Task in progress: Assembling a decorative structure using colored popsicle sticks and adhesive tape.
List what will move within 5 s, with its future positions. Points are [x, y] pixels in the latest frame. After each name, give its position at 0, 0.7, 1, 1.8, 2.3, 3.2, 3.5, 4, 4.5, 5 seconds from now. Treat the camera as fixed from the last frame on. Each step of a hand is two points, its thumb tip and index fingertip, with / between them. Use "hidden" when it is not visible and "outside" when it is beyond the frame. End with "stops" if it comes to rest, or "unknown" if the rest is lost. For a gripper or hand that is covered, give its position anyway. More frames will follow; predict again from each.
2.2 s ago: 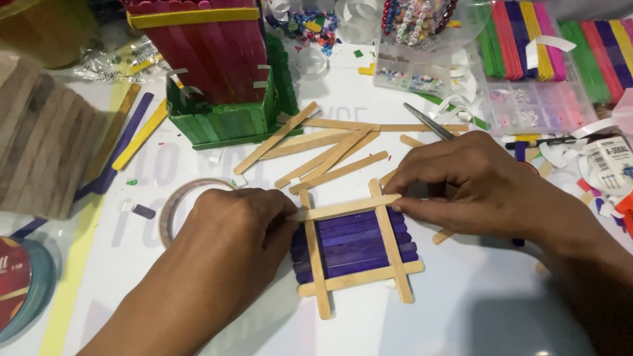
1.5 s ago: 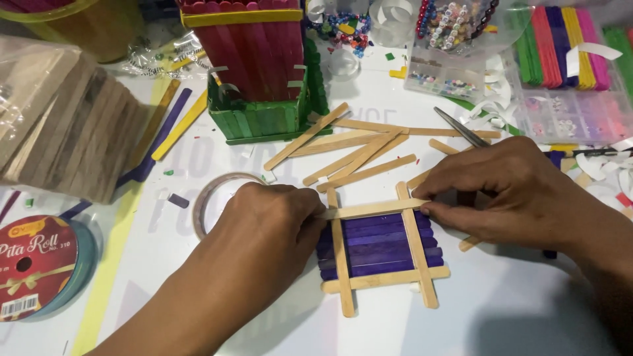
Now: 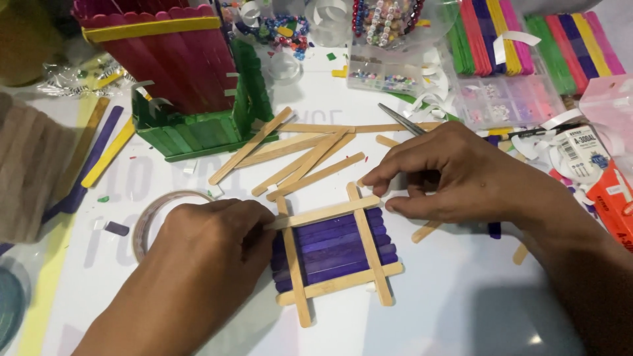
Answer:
left hand: [269, 233]/[266, 245] [267, 228]/[256, 250] [269, 226]/[254, 252] [264, 236]/[260, 249] [274, 226]/[267, 242] [271, 226]/[264, 244] [275, 223]/[270, 240] [268, 225]/[253, 247] [277, 232]/[263, 243] [283, 220]/[271, 238]
right hand: [388, 206]/[366, 189] [374, 203]/[366, 194] [375, 205]/[366, 198] [378, 211]/[366, 194] [374, 207]/[384, 214] [372, 201]/[361, 189] [367, 208]/[358, 203] [373, 189]/[359, 190] [381, 219]/[374, 200] [342, 213]/[336, 188]

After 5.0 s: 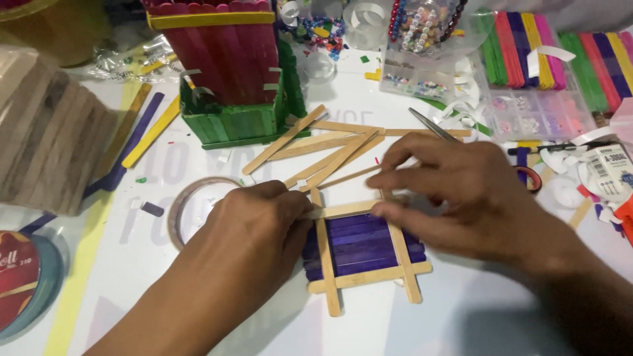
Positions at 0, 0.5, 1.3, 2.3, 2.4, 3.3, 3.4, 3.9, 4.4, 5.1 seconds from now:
purple popsicle stick panel with plain wooden frame: [362, 244] [347, 257] [365, 202] [370, 195] [370, 196] [348, 173] [351, 172] [349, 169] [362, 164] [357, 139]
left hand: [312, 214]/[298, 231] [308, 213]/[293, 237] [304, 184]/[299, 174] [307, 181]/[309, 148] [306, 179]/[310, 150] [297, 163]/[308, 140] [300, 161]/[318, 157] [294, 155]/[317, 151] [313, 168]/[335, 162] [313, 182]/[325, 151]
right hand: [373, 211]/[369, 186] [341, 220]/[337, 218] [428, 212]/[407, 170] [423, 187]/[416, 156] [419, 187]/[415, 156] [414, 172]/[401, 158] [417, 167]/[407, 155] [415, 155]/[408, 149] [390, 174]/[460, 199] [398, 180]/[385, 142]

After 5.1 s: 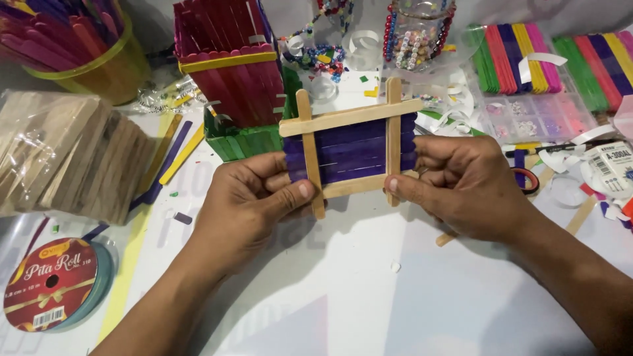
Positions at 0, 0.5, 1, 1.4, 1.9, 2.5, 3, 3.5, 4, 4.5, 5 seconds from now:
purple popsicle stick panel with plain wooden frame: [351, 151] [350, 157] [353, 142] [358, 165] [354, 151] [354, 160] [360, 154] [355, 189] [353, 196] [355, 198] [361, 222]
left hand: [314, 189]/[325, 163] [310, 189]/[320, 161] [301, 181]/[319, 155] [308, 189]/[326, 163] [273, 167]/[315, 137] [306, 190]/[324, 170] [311, 197]/[329, 178] [297, 167]/[312, 151] [301, 165]/[309, 164] [303, 168]/[314, 166] [337, 195]/[334, 194]
right hand: [390, 185]/[378, 152] [402, 182]/[406, 203] [422, 169]/[417, 172] [435, 143]/[418, 135] [442, 146]/[430, 121] [438, 155]/[427, 146] [447, 135]/[435, 118] [427, 157]/[420, 137] [413, 164]/[410, 145] [413, 164]/[406, 155] [397, 196]/[392, 183]

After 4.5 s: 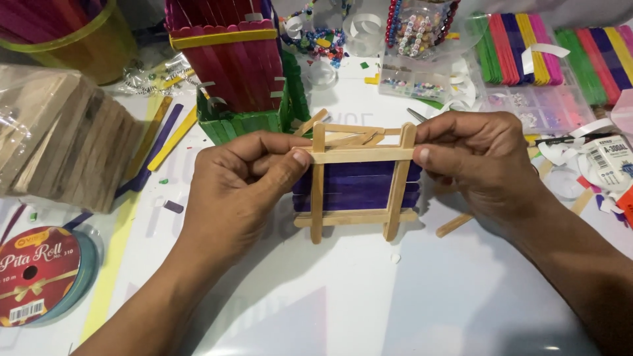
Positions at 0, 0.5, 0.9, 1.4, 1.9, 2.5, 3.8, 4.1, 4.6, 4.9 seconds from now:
purple popsicle stick panel with plain wooden frame: [357, 186] [363, 211] [366, 215] [365, 218] [374, 222] [368, 187] [340, 268] [337, 257] stops
plain wooden popsicle stick: [309, 125] [309, 125] [309, 125] [309, 125] [309, 125] [309, 125] [309, 125] [309, 125] [309, 125] [289, 135]
left hand: [305, 153]/[315, 151] [339, 182]/[336, 182] [342, 192]/[342, 173] [341, 197]/[337, 143] [351, 198]/[348, 188] [337, 192]/[332, 197] [292, 235]/[282, 238] [291, 223]/[260, 238] [241, 190]/[268, 179] [265, 161]/[254, 177]
right hand: [417, 153]/[410, 143] [400, 184]/[395, 172] [408, 188]/[385, 173] [383, 196]/[377, 177] [407, 196]/[380, 190] [417, 156]/[405, 153] [377, 228]/[372, 226] [370, 216]/[364, 214] [395, 159]/[382, 145] [387, 159]/[382, 141]

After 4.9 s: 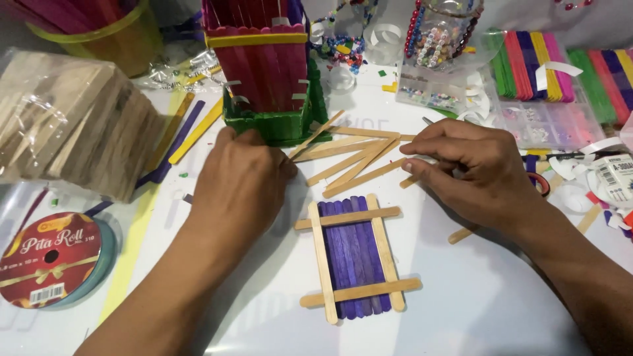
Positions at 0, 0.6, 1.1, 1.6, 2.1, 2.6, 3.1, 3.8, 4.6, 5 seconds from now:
plain wooden popsicle stick: [314, 136] [394, 155] [408, 234] [386, 248] stops
left hand: [284, 161]/[272, 177] [352, 195]/[354, 192] [356, 231]/[341, 204] [357, 223]/[335, 226] [355, 225]/[330, 228] stops
right hand: [406, 165]/[402, 147] [406, 173]/[400, 154] [408, 218]/[403, 189] [383, 236]/[371, 203] [386, 257]/[369, 185] [383, 259]/[363, 186] [383, 259]/[360, 189] [382, 258]/[360, 191] [381, 246]/[360, 187] [381, 247]/[360, 191]

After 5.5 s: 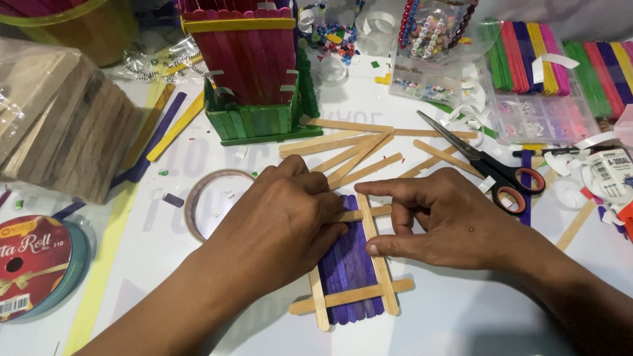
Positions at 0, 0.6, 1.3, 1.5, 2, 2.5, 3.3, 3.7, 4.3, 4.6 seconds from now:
plain wooden popsicle stick: [378, 253] [378, 254] [387, 267] stops
roll of white adhesive tape: [221, 204] [221, 204] [221, 204] [231, 202] [353, 182] [387, 186] [392, 196] [319, 131] [334, 153] [347, 172]
scissors with black and red handles: [482, 162] [482, 162] [482, 162] [482, 162] [482, 162] [482, 162] [482, 162] [482, 162] [522, 154] [585, 140]
left hand: [343, 225]/[324, 228] [343, 223]/[324, 228] [231, 217]/[202, 163] [244, 255]/[230, 172] [381, 236]/[341, 120] [400, 243]/[379, 148] [397, 255]/[401, 160] [336, 192]/[283, 62] [345, 211]/[318, 86] [356, 233]/[340, 104]
right hand: [372, 247]/[353, 190] [374, 244]/[358, 180] [439, 140]/[435, 116] [435, 146]/[432, 119] [400, 241]/[399, 169] [387, 233]/[401, 232] [418, 250]/[403, 221] [498, 172]/[502, 157] [530, 183]/[518, 155] [555, 174]/[535, 128]

